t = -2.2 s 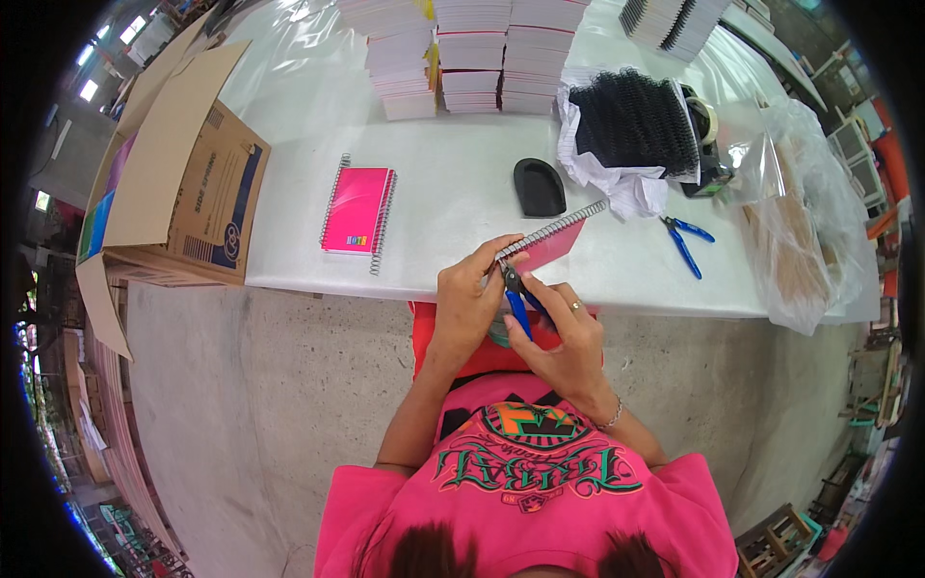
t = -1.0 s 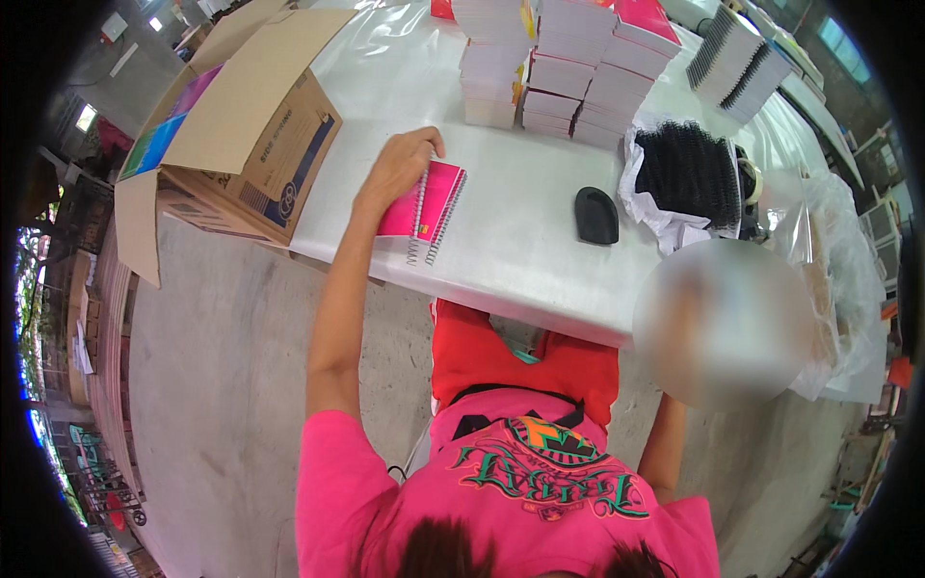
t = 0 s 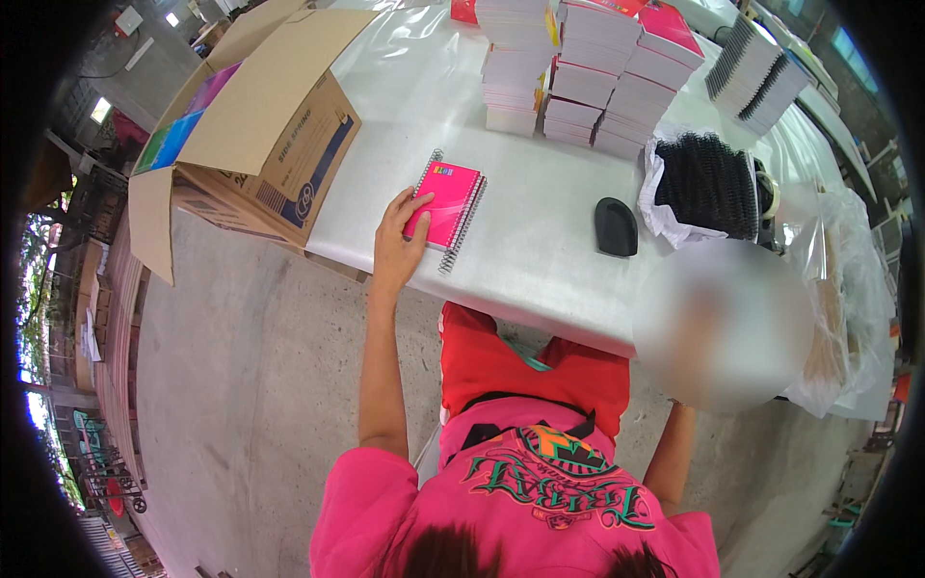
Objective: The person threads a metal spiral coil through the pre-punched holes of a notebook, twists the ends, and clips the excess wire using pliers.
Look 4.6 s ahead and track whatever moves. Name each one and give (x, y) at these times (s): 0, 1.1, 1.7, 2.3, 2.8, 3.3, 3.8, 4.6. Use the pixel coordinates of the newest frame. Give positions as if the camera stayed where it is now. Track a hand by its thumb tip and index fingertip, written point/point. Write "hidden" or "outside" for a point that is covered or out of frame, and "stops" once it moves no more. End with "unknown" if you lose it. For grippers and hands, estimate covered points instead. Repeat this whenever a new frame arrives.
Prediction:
pink spiral notebook: (669, 27) (669, 27) (669, 27) (719, 31) (606, 272) (596, 280) (601, 279) (571, 265)
left hand: (427, 215)/(429, 195) (473, 219)/(440, 161) (466, 221)/(435, 164) (504, 197)/(466, 133) (568, 279)/(591, 250) (579, 287)/(604, 266) (632, 308)/(602, 273) (607, 282)/(579, 255)
right hand: (690, 293)/(703, 274) (690, 294)/(703, 274) (731, 106)/(724, 96) (723, 57)/(728, 53) (617, 285)/(631, 250) (747, 214)/(754, 205) (738, 216)/(741, 214) (752, 234)/(746, 222)

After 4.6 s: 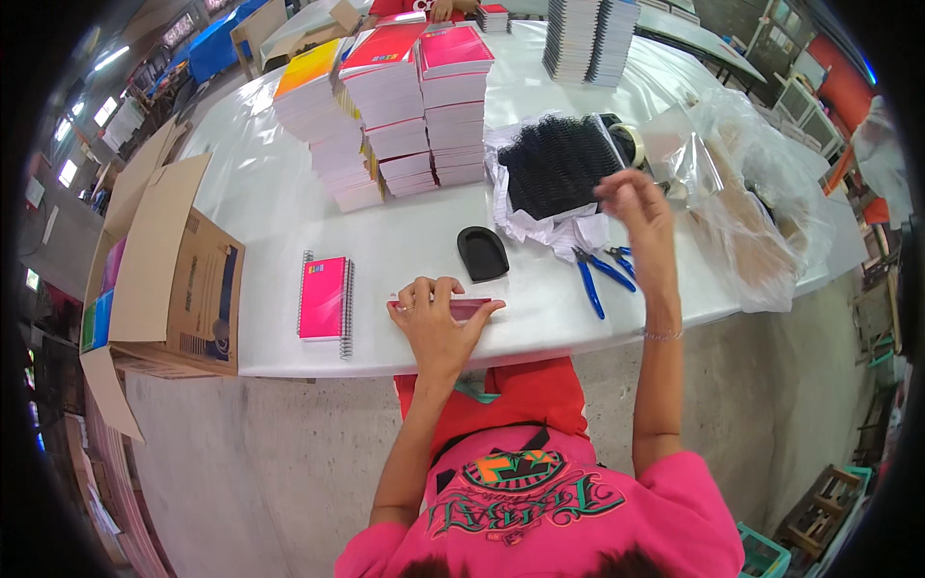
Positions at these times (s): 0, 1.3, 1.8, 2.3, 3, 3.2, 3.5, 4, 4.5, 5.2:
pink spiral notebook: (449, 308) (420, 304) (426, 312) (440, 329) (437, 334) (439, 337) (440, 340) (442, 327) (442, 308) (441, 308)
black spiral coil: (613, 189) (525, 295) (525, 291) (525, 293) (530, 307) (532, 313) (532, 317) (537, 315) (529, 287) (523, 281)
left hand: (494, 305)/(456, 295) (463, 302)/(426, 294) (472, 309)/(438, 301) (482, 327)/(451, 318) (483, 342)/(455, 335) (482, 350)/(458, 342) (482, 355)/(461, 345) (487, 333)/(458, 324) (488, 303)/(456, 294) (449, 303)/(406, 283)
right hand: (610, 194)/(601, 186) (525, 300)/(524, 278) (512, 297)/(503, 282) (511, 307)/(500, 297) (517, 322)/(500, 321) (520, 328)/(502, 328) (520, 334)/(504, 333) (523, 325)/(507, 321) (499, 299)/(499, 290) (487, 292)/(484, 285)

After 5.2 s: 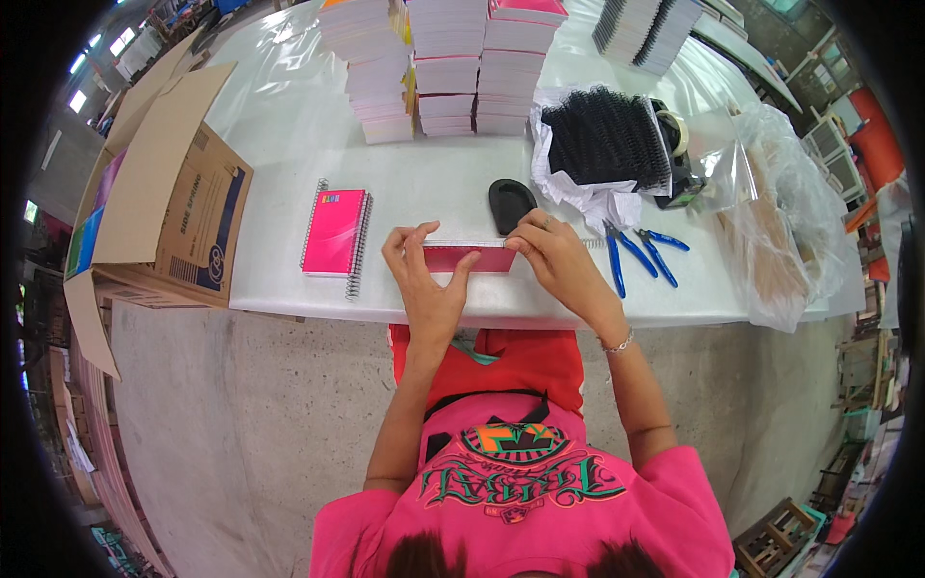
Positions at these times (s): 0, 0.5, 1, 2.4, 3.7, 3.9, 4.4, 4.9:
blue-handled pliers: (622, 251) (622, 251) (622, 251) (622, 251) (622, 251) (624, 257) (650, 248) (478, 305)
pink spiral notebook: (465, 257) (468, 251) (471, 252) (489, 261) (493, 263) (494, 264) (502, 264) (512, 265)
black spiral coil: (555, 244) (557, 287) (555, 299) (523, 273) (514, 251) (512, 254) (513, 249) (522, 254)
black rubber pad: (512, 205) (506, 212) (549, 250) (538, 241) (518, 227) stops
left hand: (474, 254)/(433, 225) (474, 260)/(439, 225) (493, 273)/(435, 199) (484, 266)/(467, 214) (467, 261)/(459, 244) (466, 261)/(461, 249) (473, 261)/(466, 252) (474, 277)/(478, 257)
right hand: (516, 248)/(514, 240) (521, 250)/(516, 222) (568, 257)/(567, 254) (546, 243)/(546, 241) (612, 264)/(652, 228) (617, 273)/(641, 245) (639, 255)/(657, 231) (482, 329)/(491, 286)

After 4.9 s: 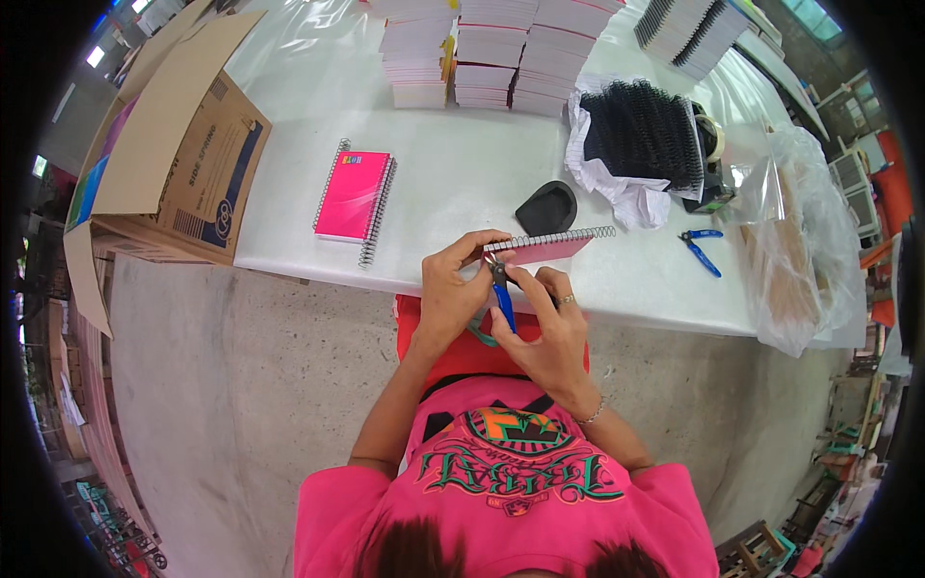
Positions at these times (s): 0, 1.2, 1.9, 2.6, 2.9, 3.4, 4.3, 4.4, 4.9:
blue-handled pliers: (504, 288) (655, 239) stops
pink spiral notebook: (538, 249) (331, 190) (337, 199) (356, 185) stops
black spiral coil: (549, 238) (303, 172) (312, 191) (330, 170) stops
pink punched notebook: outside outside outside outside outside outside outside outside (606, 42)
left hand: (496, 257)/(503, 237) (309, 194)/(300, 188) (339, 201)/(302, 193) (385, 202)/(338, 149) unknown
right hand: (500, 311)/(515, 268) (648, 244)/(657, 224) (693, 181)/(695, 169) (676, 147)/(689, 146) (684, 154)/(691, 152) (684, 156)/(687, 155) (632, 5)/(626, 17) outside/(608, 3) (637, 85)/(644, 64)

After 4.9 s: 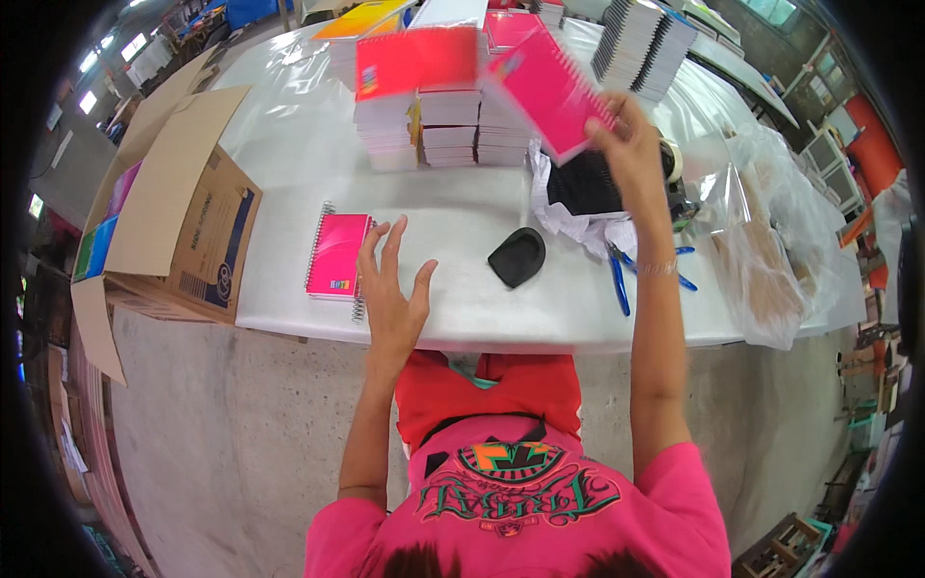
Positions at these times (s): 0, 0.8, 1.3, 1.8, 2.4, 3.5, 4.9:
pink punched notebook: (552, 94) (531, 249) (538, 250) (534, 250) (535, 251) (552, 233) (480, 284)
red notebook cover sheet: (416, 62) (409, 257) (417, 42) (440, 23) (465, 4) (459, 14) (459, 14)
left hand: (436, 268)/(400, 217) (421, 251)/(421, 209) (381, 9)/outside outside (484, 13)/(466, 14) (425, 66)/(419, 39) (463, 284)/(465, 268)
right hand: (589, 126)/(594, 105) (556, 270)/(562, 251) (559, 273)/(566, 254) (557, 273)/(562, 253) (556, 273)/(562, 253) (565, 264)/(573, 243) (608, 150)/(623, 139)

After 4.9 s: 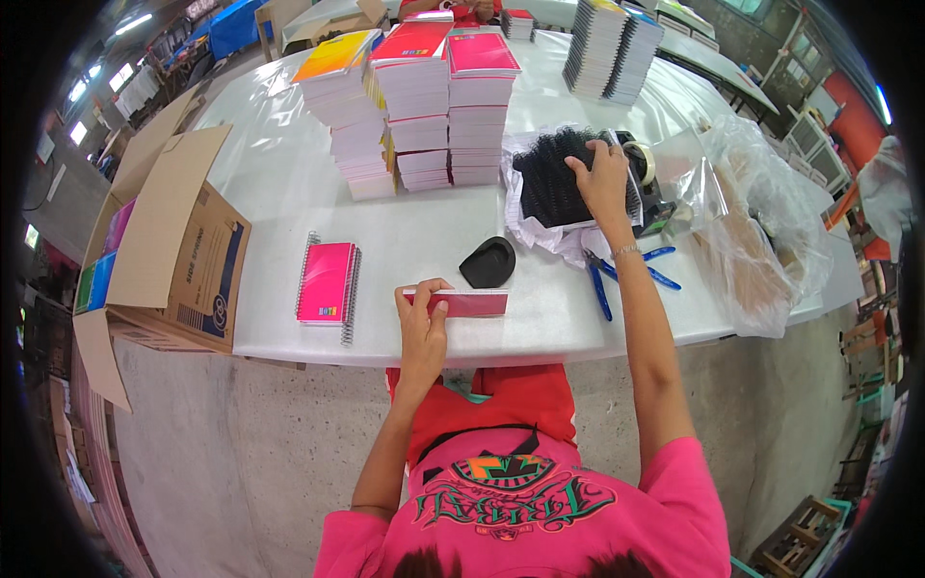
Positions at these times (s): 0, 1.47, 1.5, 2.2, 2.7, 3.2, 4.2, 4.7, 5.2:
black rubber pad: (488, 263) (488, 263) (488, 263) (488, 263) (488, 263) (488, 263) (488, 303) (481, 303) (469, 299)
black spiral coil: hidden (539, 294) (539, 294) (535, 294) (540, 291) (531, 318) (523, 336) (518, 325) (495, 321)
left hand: (441, 304)/(442, 289) (476, 313)/(440, 298) (477, 313)/(441, 298) (477, 306)/(440, 292) (475, 304)/(430, 283) (461, 313)/(428, 291) (468, 325)/(417, 263) (465, 321)/(434, 276) (455, 309)/(445, 277)
right hand: (575, 159)/(589, 146) (526, 298)/(517, 285) (526, 298)/(517, 285) (517, 297)/(516, 296) (506, 298)/(510, 289) (498, 309)/(498, 297) (526, 319)/(521, 307) (517, 309)/(511, 298) (504, 314)/(502, 298)

